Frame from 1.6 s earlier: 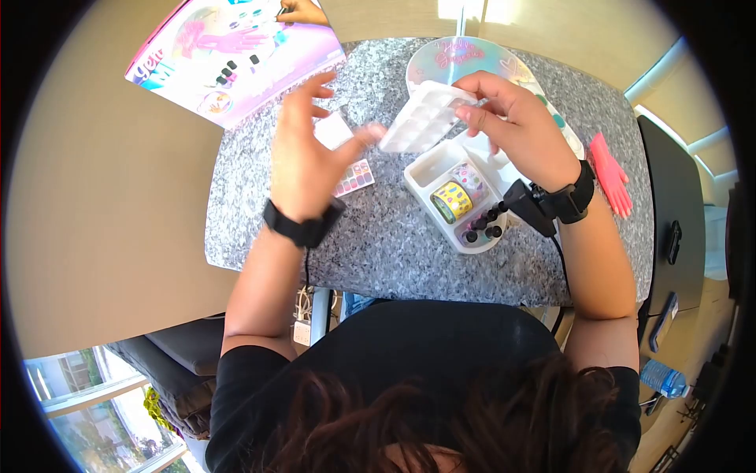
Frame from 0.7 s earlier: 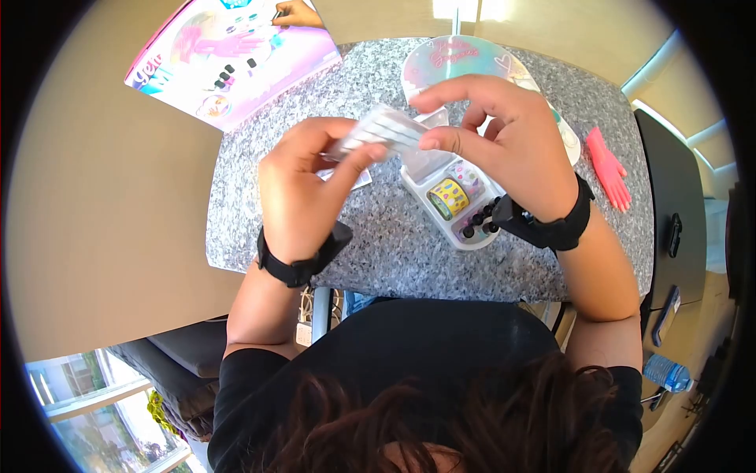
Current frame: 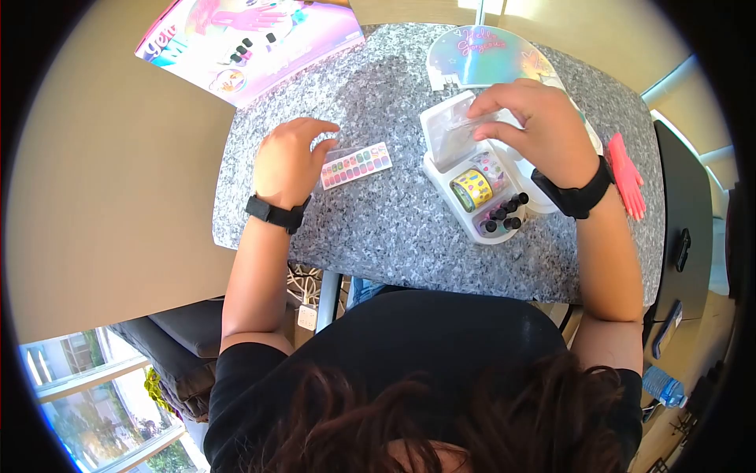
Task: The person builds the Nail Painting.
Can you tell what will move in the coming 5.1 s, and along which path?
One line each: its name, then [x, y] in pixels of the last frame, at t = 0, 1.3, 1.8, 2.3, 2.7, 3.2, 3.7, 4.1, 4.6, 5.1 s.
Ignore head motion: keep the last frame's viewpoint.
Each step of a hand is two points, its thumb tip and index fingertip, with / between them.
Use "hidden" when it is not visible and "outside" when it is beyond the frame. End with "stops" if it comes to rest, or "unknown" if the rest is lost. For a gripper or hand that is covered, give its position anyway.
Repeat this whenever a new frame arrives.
colorful nail sticker strip: [357, 166] [383, 152] [401, 159] [401, 159] [401, 159] [397, 158] [346, 110] [449, 188] [486, 151] [455, 155]
left hand: [328, 140]/[330, 121] [350, 181]/[362, 138] [320, 164]/[299, 72] [350, 154]/[212, 55] [411, 164]/[349, 49] [391, 178]/[375, 96] [351, 139]/[302, 82] [431, 216]/[418, 160] [321, 153]/[307, 125] [311, 159]/[308, 143]
right hand: [480, 130]/[479, 117] [483, 138]/[474, 127] [487, 140]/[480, 120] [469, 150]/[469, 139] [493, 129]/[474, 114] [481, 138]/[480, 130] [477, 146]/[468, 108] [470, 169]/[474, 145] [492, 147]/[491, 141] [479, 148]/[477, 144]

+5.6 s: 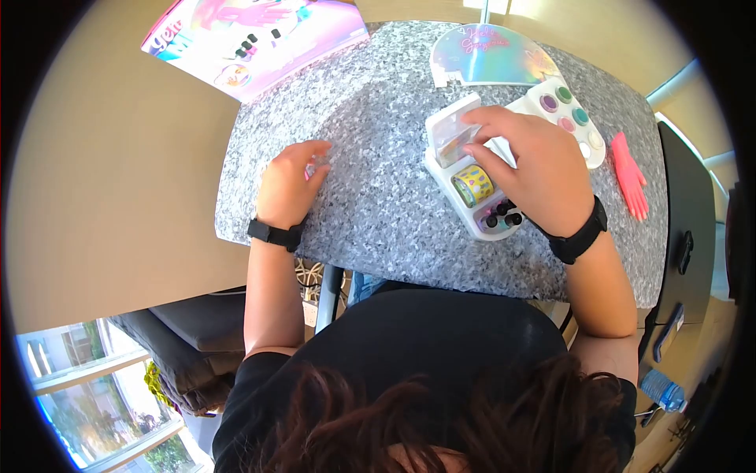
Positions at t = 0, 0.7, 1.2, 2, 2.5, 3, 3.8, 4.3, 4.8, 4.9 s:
clear nail gem sheet: [313, 168] [456, 173] [472, 143] [461, 143] stops
small pink tweezers: [305, 171] [305, 171] [302, 172] [405, 167] [503, 136] [485, 138] stops
pink practice hand: [628, 175] [628, 175] [628, 175] [628, 175] [628, 175] [628, 175] [628, 175] [628, 169] [588, 144] [570, 133]
left hand: [324, 165]/[325, 143] [443, 208]/[459, 192] [307, 182]/[291, 153] [378, 179]/[374, 167] [442, 178]/[431, 147] [438, 176]/[427, 141] [437, 183]/[417, 131] [423, 149]/[387, 75] [395, 118]/[381, 84] [386, 115]/[376, 85]
right hand: [474, 144]/[478, 130] [463, 170]/[457, 164] [508, 133]/[509, 128] [490, 159]/[483, 145] [516, 138]/[508, 128] [493, 132]/[498, 121] [523, 155]/[518, 133] [623, 190]/[636, 156] [603, 147]/[583, 127] [573, 150]/[572, 118]

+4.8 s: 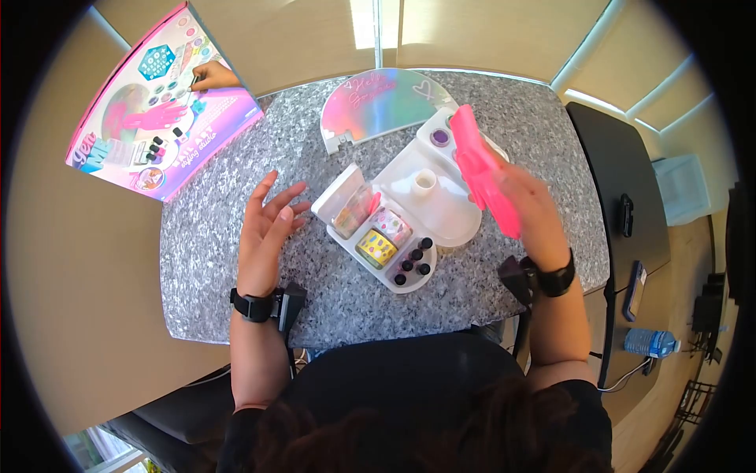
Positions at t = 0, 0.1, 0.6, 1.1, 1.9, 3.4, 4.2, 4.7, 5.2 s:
pink practice hand: [482, 169] [461, 166] [419, 181] [426, 126] stops
holographic semicircle backdrop: [383, 103] [383, 103] [383, 103] [383, 103] [360, 103] [387, 120] [428, 64] stops
white nail station organizer: [419, 199] [419, 199] [419, 199] [419, 199] [419, 199] [419, 199] [428, 148] [417, 145] [417, 145]
left hand: [288, 206]/[274, 169] [281, 203]/[270, 171] [304, 207]/[296, 174] [321, 149]/[318, 136] [320, 170]/[325, 170] [332, 155]/[331, 143] [332, 147]/[326, 141] [214, 169]/[234, 160] [229, 192]/[255, 223]
right hand: [496, 170]/[475, 153] [465, 184]/[461, 150] [424, 214]/[421, 166] [450, 67]/[453, 72] [426, 79]/[417, 76] [437, 97]/[445, 96] [527, 128]/[505, 122] [564, 152]/[552, 137] [562, 171]/[555, 163]

